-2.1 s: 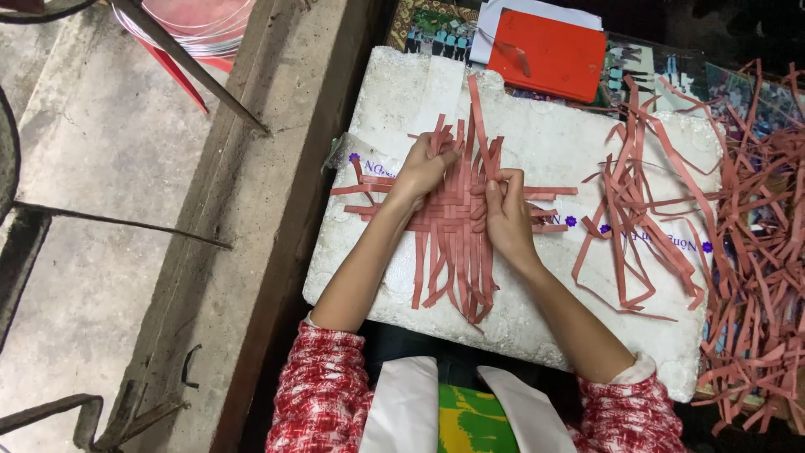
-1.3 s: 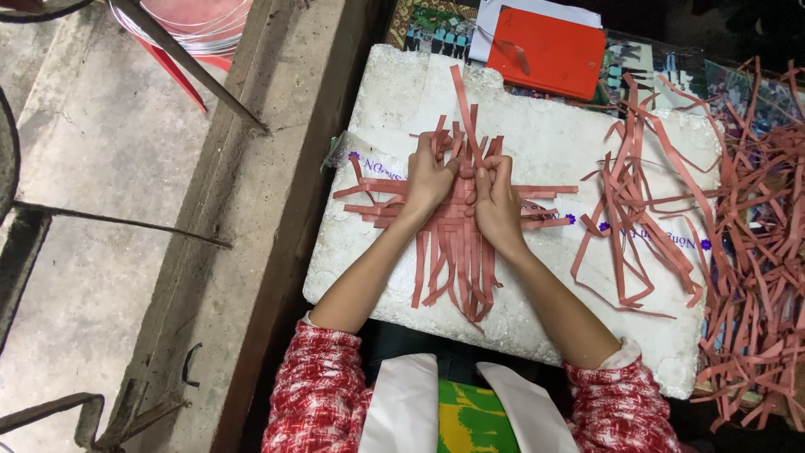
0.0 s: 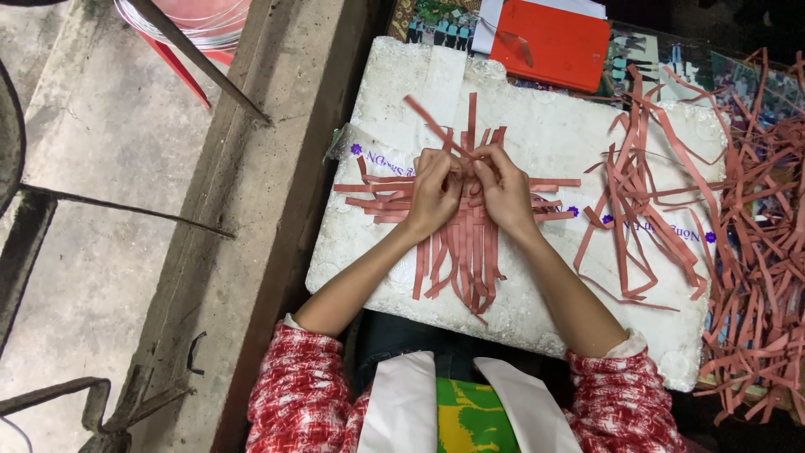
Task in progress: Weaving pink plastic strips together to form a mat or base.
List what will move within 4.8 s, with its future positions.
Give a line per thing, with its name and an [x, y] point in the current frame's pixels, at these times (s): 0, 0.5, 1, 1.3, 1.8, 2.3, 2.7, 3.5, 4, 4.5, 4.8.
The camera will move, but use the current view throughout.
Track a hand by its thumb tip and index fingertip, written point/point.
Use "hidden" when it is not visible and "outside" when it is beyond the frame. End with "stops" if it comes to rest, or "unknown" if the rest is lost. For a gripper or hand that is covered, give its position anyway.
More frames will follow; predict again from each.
left hand: [459, 171]/[457, 180] [459, 176]/[455, 179] [446, 161]/[435, 117] [433, 154]/[446, 126] [417, 167]/[410, 167] [412, 171]/[422, 161] [416, 188]/[420, 169] [440, 158]/[451, 141] [469, 185]/[477, 169] [473, 183]/[479, 175] [471, 185]/[474, 177]
right hand: [478, 164]/[470, 157] [473, 169]/[465, 168] [469, 171]/[466, 169] [471, 173]/[471, 170] [475, 176]/[474, 174] [475, 178]/[470, 171] [471, 180]/[464, 174] [475, 181]/[466, 173] [499, 175]/[500, 166] [488, 206]/[485, 188] [501, 173]/[500, 140]

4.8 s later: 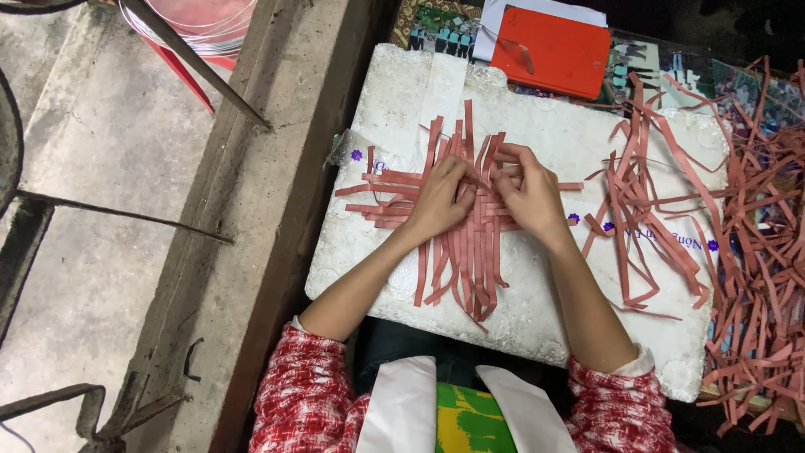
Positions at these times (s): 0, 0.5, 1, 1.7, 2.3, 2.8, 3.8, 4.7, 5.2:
left hand: [472, 191]/[475, 183] [471, 189]/[474, 181] [470, 189]/[471, 179] [469, 181]/[473, 175] [475, 193]/[474, 180] [439, 217]/[440, 188] [449, 239]/[430, 189] [449, 235]/[438, 179] [420, 228]/[436, 174]
right hand: [502, 179]/[501, 146] [480, 166]/[493, 148] [477, 171]/[479, 159] [486, 187]/[494, 159] [498, 192]/[496, 184] [486, 200]/[483, 187] [481, 208]/[475, 191] [480, 205]/[472, 182] [500, 213]/[488, 192]

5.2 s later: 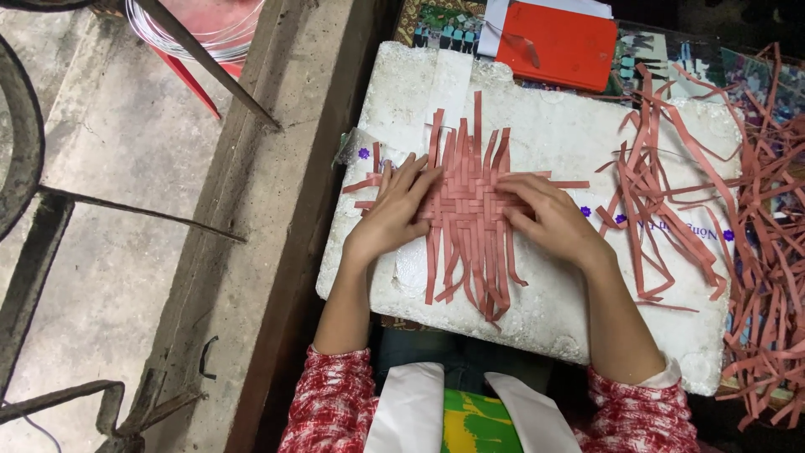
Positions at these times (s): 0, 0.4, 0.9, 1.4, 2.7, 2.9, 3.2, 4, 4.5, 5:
left hand: [427, 228]/[442, 174] [422, 236]/[437, 185] [426, 234]/[438, 188] [427, 228]/[440, 184] [418, 198]/[438, 161] [416, 197]/[441, 161] [413, 202]/[429, 156] [417, 200]/[430, 158] [421, 201]/[435, 161] [430, 185]/[430, 143]
right hand: [508, 211]/[495, 190] [517, 240]/[496, 199] [518, 233]/[494, 195] [519, 231]/[495, 197] [482, 212]/[474, 196] [441, 237]/[429, 229] [442, 236]/[426, 231] [443, 234]/[431, 232] [443, 235]/[429, 233] [462, 225]/[450, 210]

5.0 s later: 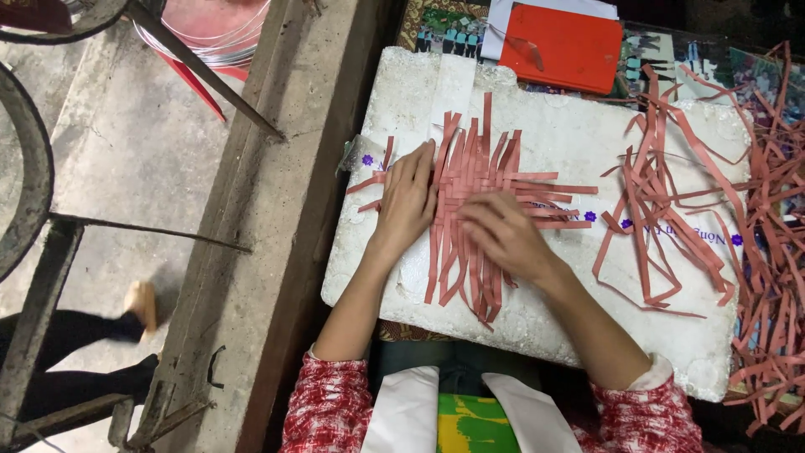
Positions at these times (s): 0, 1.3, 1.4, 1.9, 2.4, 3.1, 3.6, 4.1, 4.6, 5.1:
single pink plastic strip: hidden hidden hidden [704, 151] [727, 142] [682, 173] [729, 148] [752, 140] [756, 175] [731, 161]
small tangle of loose pink strips: [658, 193] [658, 193] [658, 193] [658, 193] [658, 193] [660, 196] [676, 193] [673, 203] stops
left hand: [433, 187]/[432, 145] [479, 232]/[470, 178] [479, 231]/[471, 181] [482, 227]/[478, 181] [482, 216]/[483, 185] stops
right hand: [465, 227]/[453, 212] [504, 211]/[510, 188] [514, 203]/[521, 183] [731, 172]/[746, 168] [748, 186]/[770, 178] [678, 180]/[674, 175] [729, 173]/[732, 169] [756, 175]/[752, 171] [776, 196]/[766, 171] [730, 187]/[738, 178]

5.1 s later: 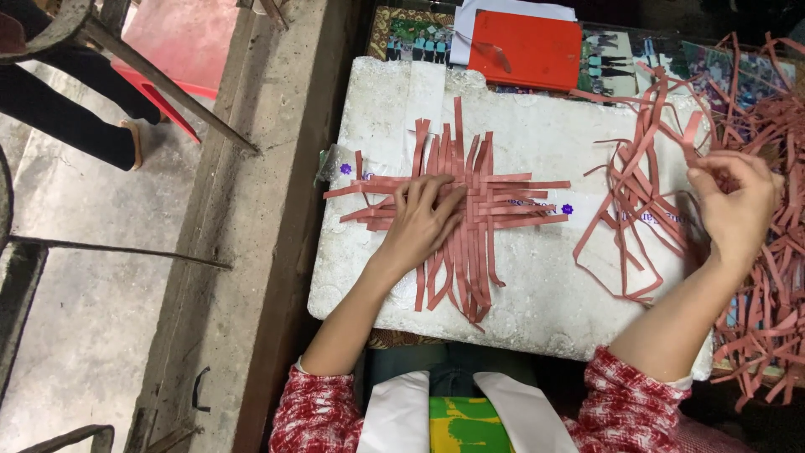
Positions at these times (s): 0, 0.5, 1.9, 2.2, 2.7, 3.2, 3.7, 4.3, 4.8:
single pink plastic strip: [691, 148] [479, 204] [458, 201] [459, 185] [474, 203] [430, 213] [436, 210] [453, 194] [462, 191]
left hand: [460, 216]/[462, 187] [462, 217]/[467, 186] [448, 200]/[451, 194] [422, 194]/[410, 160] [451, 216]/[470, 210] [454, 206]/[460, 180] [454, 208]/[464, 187] [404, 190]/[403, 164] [422, 193]/[415, 171]
right hand: [692, 173]/[699, 164] [496, 210]/[480, 210] [464, 225]/[458, 207] [507, 205]/[501, 200] [496, 216]/[480, 202] [495, 211]/[485, 208] [495, 206]/[488, 195] [513, 213]/[510, 209] [518, 208]/[514, 202]

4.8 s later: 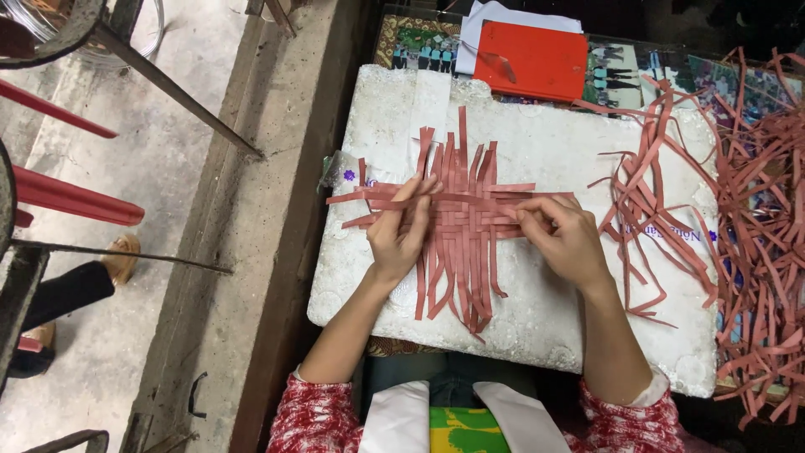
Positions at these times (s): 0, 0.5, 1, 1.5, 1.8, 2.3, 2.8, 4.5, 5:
woven pink strip mat: [458, 213] [458, 213] [459, 213] [459, 212] [457, 213] [458, 214] [456, 212] [556, 145] [520, 161]
single pink plastic strip: [465, 199] [465, 195] [489, 165] [474, 177] [470, 179] [491, 170] [626, 121] [778, 181] [768, 167]
left hand: [425, 200]/[419, 178] [436, 202]/[446, 193] [456, 212]/[441, 179] [458, 217]/[438, 185] [456, 216]/[436, 186] [457, 217]/[438, 182] [495, 173]/[493, 178] [504, 111]/[478, 129] [459, 167]/[468, 177]
right hand: [521, 217]/[517, 211] [519, 202]/[518, 201] [505, 203]/[512, 195] [488, 203]/[493, 188] [485, 206]/[489, 192] [517, 191]/[516, 177] [619, 167]/[612, 153] [765, 169]/[759, 160] [746, 163]/[731, 154]

